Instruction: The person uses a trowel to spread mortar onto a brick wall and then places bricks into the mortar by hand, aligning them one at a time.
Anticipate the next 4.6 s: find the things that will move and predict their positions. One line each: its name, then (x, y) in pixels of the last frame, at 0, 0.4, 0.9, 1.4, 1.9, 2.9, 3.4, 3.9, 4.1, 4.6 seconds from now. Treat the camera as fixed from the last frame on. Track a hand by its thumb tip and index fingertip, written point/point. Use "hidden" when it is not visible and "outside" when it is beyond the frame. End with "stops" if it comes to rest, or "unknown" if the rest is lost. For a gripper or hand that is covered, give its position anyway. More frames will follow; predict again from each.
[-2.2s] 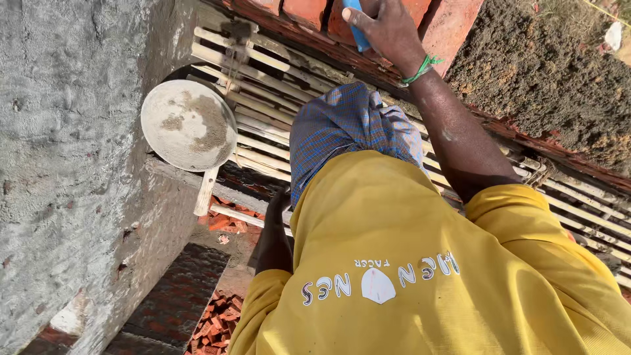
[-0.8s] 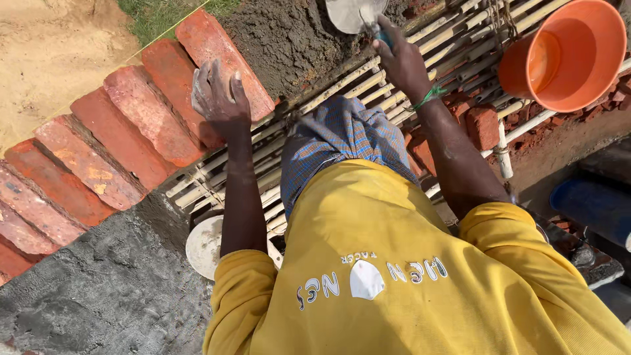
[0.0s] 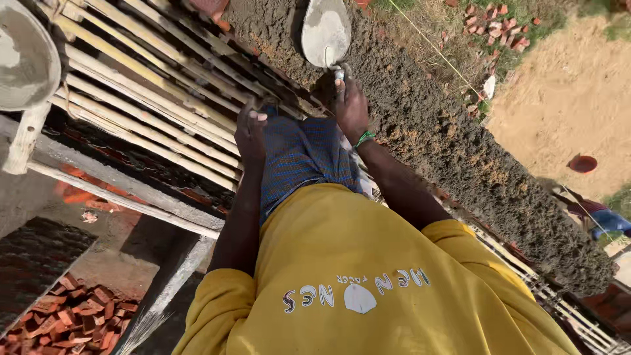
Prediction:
steel trowel with blue handle: (326, 37) (298, 28) (311, 48) (382, 97) (422, 135) (450, 161) (484, 189) (510, 213) (520, 222) (545, 239)
left hand: (250, 114)/(248, 101) (242, 56)/(231, 43) (260, 49)/(243, 48) (326, 94)/(306, 92) (356, 121)/(338, 116) (396, 154)/(378, 148) (414, 176)/(397, 165) (444, 197)/(428, 190) (459, 208)/(442, 200) (486, 227)/(465, 219)
right hand: (341, 80)/(348, 63) (324, 50)/(329, 34) (343, 37)/(353, 28) (412, 91)/(415, 81) (455, 139)/(453, 128) (485, 162)/(480, 152) (514, 187)/(504, 179) (541, 213)/(530, 203) (550, 224)/(542, 213) (576, 245)/(565, 235)

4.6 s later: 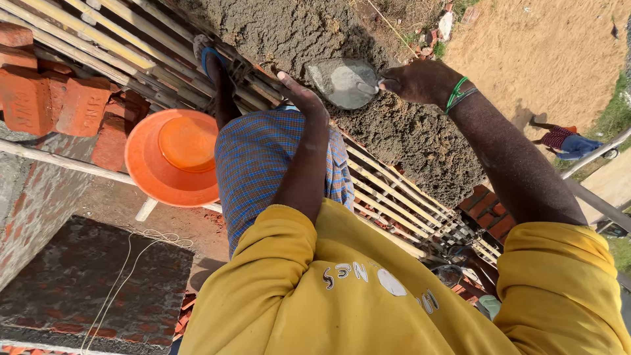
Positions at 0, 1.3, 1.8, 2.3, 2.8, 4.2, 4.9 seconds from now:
steel trowel with blue handle: (348, 84) (271, 1) outside outside hidden outside outside
left hand: (283, 80)/(276, 83) (99, 12)/(100, 5) outside outside unknown
right hand: (383, 85)/(381, 79) (309, 64)/(312, 47) outside outside outside outside outside

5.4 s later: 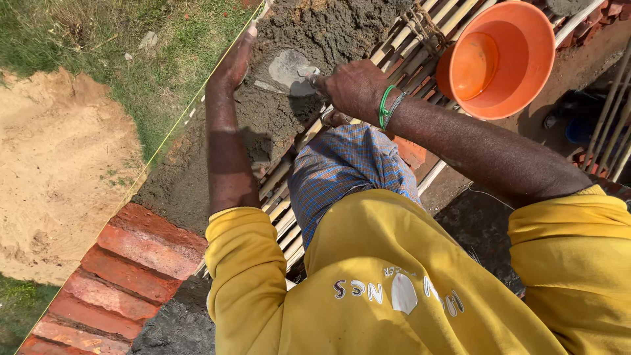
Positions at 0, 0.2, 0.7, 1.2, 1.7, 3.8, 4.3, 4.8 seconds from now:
steel trowel with blue handle: (294, 73) (328, 31) outside outside outside hidden outside outside
left hand: (247, 34)/(246, 28) (270, 2)/(267, 5) outside unknown
right hand: (332, 94)/(321, 81) (368, 45)/(360, 40) (407, 4)/outside outside outside unknown

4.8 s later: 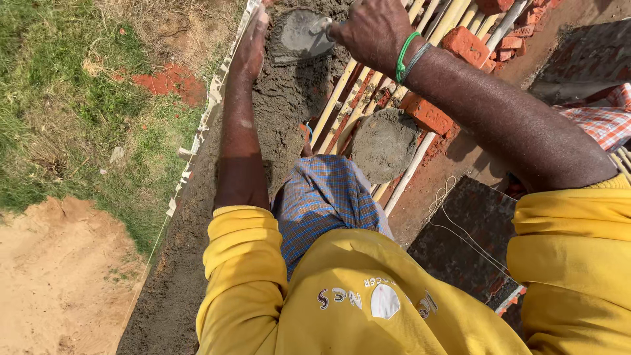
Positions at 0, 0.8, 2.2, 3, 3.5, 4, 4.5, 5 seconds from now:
steel trowel with blue handle: (305, 36) outside outside (338, 19) (305, 75) (274, 118) (239, 180) (296, 73)
left hand: (249, 26)/(250, 20) outside (396, 59)/(384, 52) (403, 28)/(377, 16) (387, 50)/(362, 43) (298, 191)/(300, 182) (277, 214)/(272, 197) (318, 121)/(313, 116)
right hand: (350, 27)/(343, 21) outside outside outside (341, 39)/(345, 36) (308, 103)/(320, 103) (227, 156)/(219, 140) (288, 45)/(283, 26)

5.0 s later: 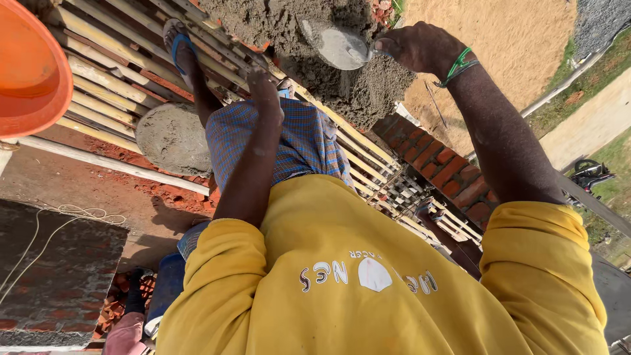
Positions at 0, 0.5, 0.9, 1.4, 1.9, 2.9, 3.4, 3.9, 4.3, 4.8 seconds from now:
steel trowel with blue handle: (340, 46) (387, 99) (391, 118) (400, 96) (332, 70) outside (230, 4) (283, 28) (328, 49) outside
left hand: (262, 62)/(261, 57) (365, 152)/(362, 137) (361, 147)/(359, 132) (352, 144)/(349, 127) (316, 120)/(314, 106) (265, 84)/(276, 68) (261, 74)/(266, 57) (262, 77)/(261, 58) (262, 70)/(254, 49) (71, 136)/(64, 135)
right hand: (377, 44)/(381, 42) (423, 100)/(422, 94) (425, 123)/(422, 116) (428, 125)/(422, 118) (357, 103)/(353, 96) (285, 29)/(291, 19) (268, 25)/(278, 23) (326, 36)/(330, 27) (365, 89)/(358, 81) outside

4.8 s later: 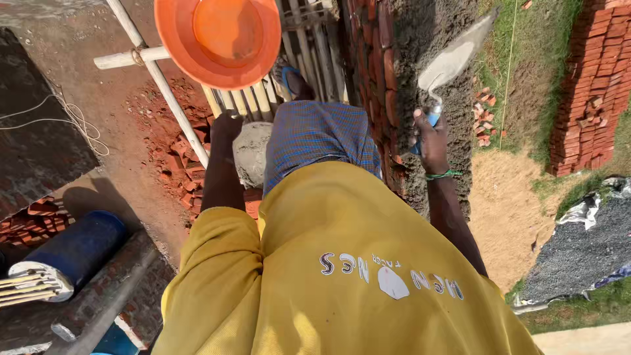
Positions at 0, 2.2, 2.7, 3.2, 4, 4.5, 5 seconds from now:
left hand: (248, 116)/(239, 110) outside outside outside outside outside outside

